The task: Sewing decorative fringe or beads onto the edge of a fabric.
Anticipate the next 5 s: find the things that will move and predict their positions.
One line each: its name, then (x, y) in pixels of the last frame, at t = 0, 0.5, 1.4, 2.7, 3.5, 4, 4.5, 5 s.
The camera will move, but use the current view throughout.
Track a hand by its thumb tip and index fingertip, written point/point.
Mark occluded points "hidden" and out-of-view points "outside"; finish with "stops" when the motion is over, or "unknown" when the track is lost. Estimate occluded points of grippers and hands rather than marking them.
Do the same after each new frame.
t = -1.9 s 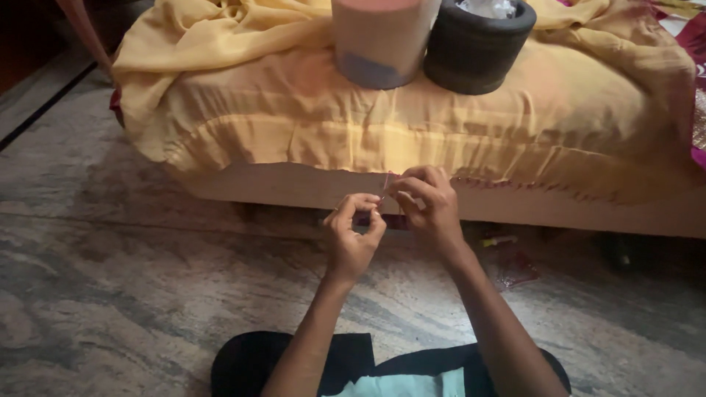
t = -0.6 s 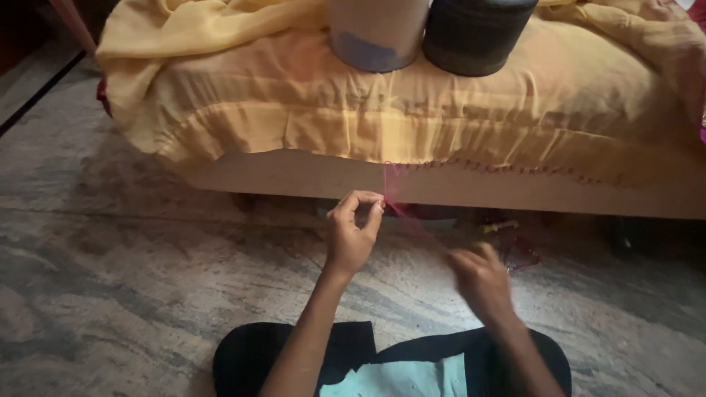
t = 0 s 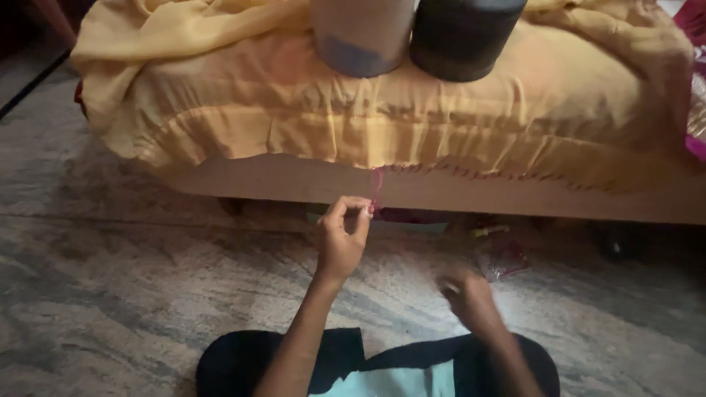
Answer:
pink thread with needle: (377, 203) (380, 207) (382, 187) (391, 288) (426, 272) (394, 253) (350, 185) (350, 181)
left hand: (365, 209)/(367, 207) (374, 203)/(374, 204) (367, 191)/(371, 190) (309, 223)/(314, 227) (270, 206)/(273, 205) (339, 167)/(341, 159) (329, 165)/(334, 160) (325, 163)/(330, 160)
right hand: (445, 290)/(439, 279) (396, 268)/(388, 260) (388, 187)/(385, 177) (485, 322)/(474, 323) (611, 349)/(603, 346) (468, 236)/(464, 229) (366, 198)/(369, 194) (359, 189)/(360, 184)

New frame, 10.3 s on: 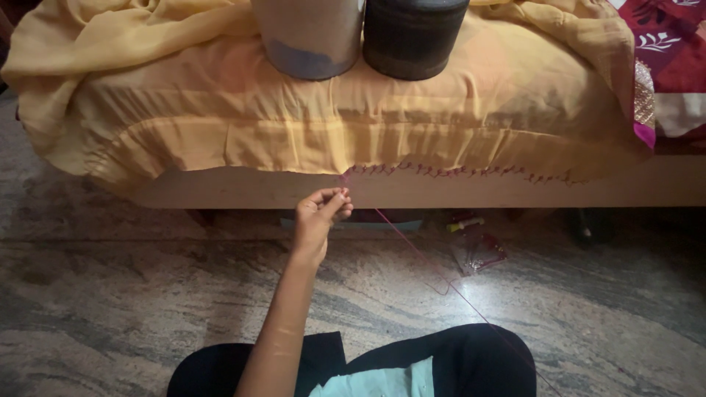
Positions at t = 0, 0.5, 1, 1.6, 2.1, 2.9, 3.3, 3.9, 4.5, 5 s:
pink thread with needle: (408, 241) (409, 241) (386, 226) (352, 193) (349, 197) (348, 196) (350, 206) (351, 214) (351, 219) (348, 225)
left hand: (341, 194)/(345, 192) (339, 189)/(346, 188) (338, 187)/(341, 185) (346, 211)/(345, 206) (344, 216)/(342, 207) (344, 213)/(339, 209) (341, 211)/(339, 208) (341, 213)/(338, 213) (334, 210)/(332, 211) (344, 183)/(344, 183)

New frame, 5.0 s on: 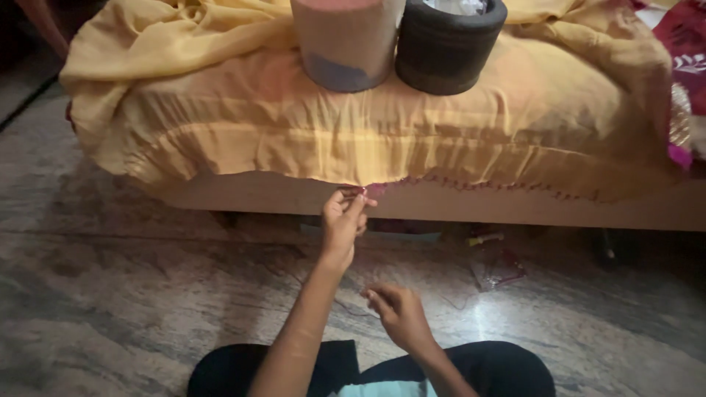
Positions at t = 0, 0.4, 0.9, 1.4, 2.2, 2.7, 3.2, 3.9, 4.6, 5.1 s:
pink thread with needle: (363, 237) (366, 204) (369, 196) (364, 189) (377, 187) (367, 188) (364, 201) (371, 199) (377, 184) (380, 190)
left hand: (361, 195)/(362, 194) (361, 205)/(362, 209) (353, 191)/(356, 199) (359, 173)/(364, 186) (373, 187)/(372, 183) (365, 185)/(369, 186) (354, 204)/(349, 208) (364, 197)/(362, 196) (369, 182)/(372, 183) (372, 192)/(374, 184)
right hand: (369, 295)/(365, 291) (379, 203)/(376, 195) (378, 202)/(381, 196) (375, 208)/(371, 201) (385, 188)/(387, 177) (372, 198)/(372, 183) (378, 200)/(375, 199) (380, 198)/(378, 199) (379, 198)/(379, 195) (383, 189)/(380, 189)

